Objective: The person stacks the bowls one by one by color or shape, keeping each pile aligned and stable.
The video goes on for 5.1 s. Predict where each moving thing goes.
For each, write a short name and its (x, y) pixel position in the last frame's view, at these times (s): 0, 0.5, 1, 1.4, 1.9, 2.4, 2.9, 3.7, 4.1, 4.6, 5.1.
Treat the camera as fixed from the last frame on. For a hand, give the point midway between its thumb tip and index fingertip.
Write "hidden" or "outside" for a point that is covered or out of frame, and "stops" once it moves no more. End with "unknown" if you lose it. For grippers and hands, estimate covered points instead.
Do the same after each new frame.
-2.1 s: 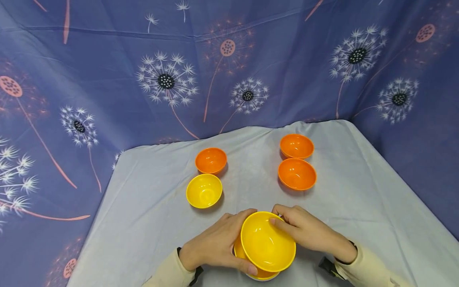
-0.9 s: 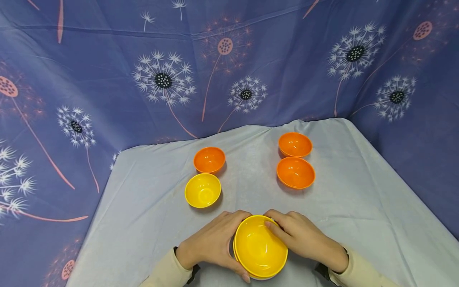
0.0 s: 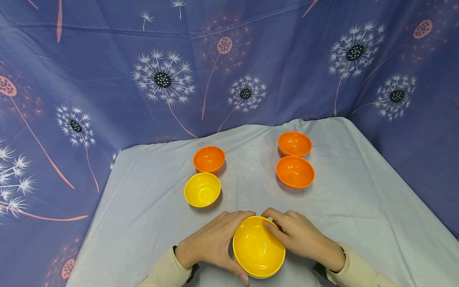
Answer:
left hand: (257, 249) (259, 250) (258, 251) (258, 251) (259, 252) (259, 251) (259, 251) (213, 181) (192, 182) (193, 188) (194, 190)

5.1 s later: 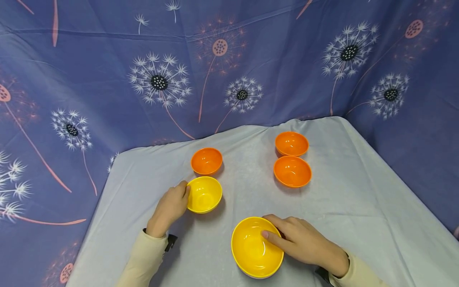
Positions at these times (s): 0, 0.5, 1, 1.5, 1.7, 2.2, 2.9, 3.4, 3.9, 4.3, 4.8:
yellow bowl: (204, 195) (215, 199) (235, 215) (253, 234) (256, 236) (262, 243) (259, 246) stops
left hand: (192, 192) (202, 191) (220, 201) (236, 214) (239, 217) (246, 226) (246, 229) (244, 230) (230, 199) (189, 161) (200, 164)
right hand: (265, 232) (266, 231) (270, 226) (274, 222) (275, 222) (277, 225) (272, 225) (270, 225) (272, 229) stops

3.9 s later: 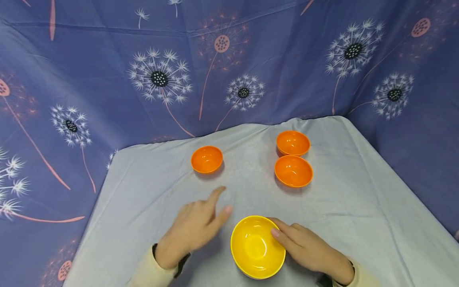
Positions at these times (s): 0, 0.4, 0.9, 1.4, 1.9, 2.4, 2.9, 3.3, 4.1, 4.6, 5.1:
orange bowl: (207, 160) (207, 160) (208, 160) (207, 163) (209, 161) (219, 174) (228, 197) (238, 220) (260, 246) stops
left hand: (230, 199) (189, 159) (200, 163) (198, 165) (200, 153) (208, 161) (217, 179) (229, 197) (253, 220) (259, 251) (258, 251)
right hand: (272, 229) (274, 231) (275, 230) (275, 230) (275, 230) (275, 229) (275, 230) (275, 229) (273, 249) (271, 254) (270, 252)

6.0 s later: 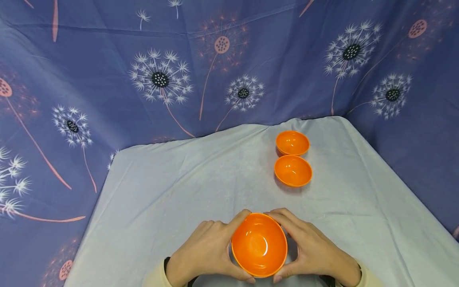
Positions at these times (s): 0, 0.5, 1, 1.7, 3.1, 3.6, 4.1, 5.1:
orange bowl: (293, 171) (293, 171) (293, 171) (294, 173) (298, 178) (296, 189) (291, 204) (273, 232)
left hand: (259, 253) (259, 249) (258, 246) (258, 247) (257, 245) (257, 246) (253, 248) (255, 225)
right hand: (271, 251) (292, 207) (323, 157) (308, 175) (313, 174) (310, 184) (298, 196) (282, 217)

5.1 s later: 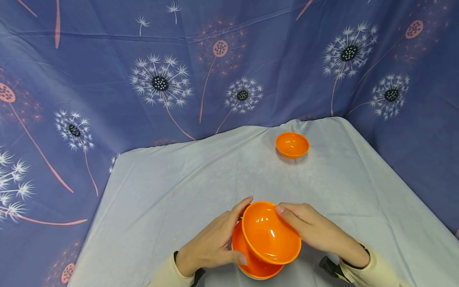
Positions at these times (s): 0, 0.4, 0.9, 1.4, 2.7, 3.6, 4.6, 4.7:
orange bowl: (271, 233) (265, 236) (257, 237) (256, 237) (253, 235) (255, 241) (252, 248) (252, 248)
left hand: (253, 226) (255, 227) (254, 235) (256, 240) (254, 243) stops
right hand: (281, 218) (280, 222) (278, 224) (278, 225) (277, 226) (275, 227) (315, 142) (313, 143)

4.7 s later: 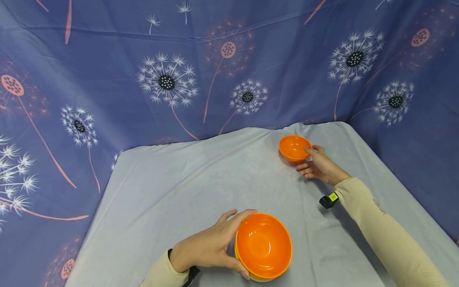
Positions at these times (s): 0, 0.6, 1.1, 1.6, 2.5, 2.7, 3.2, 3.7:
orange bowl: (296, 149) (295, 153) (292, 158) (288, 169) (283, 204) (280, 214) (272, 232) (270, 240)
right hand: (317, 146) (311, 152) (304, 153) (300, 168) (291, 196) (286, 204) (284, 219) (285, 222)

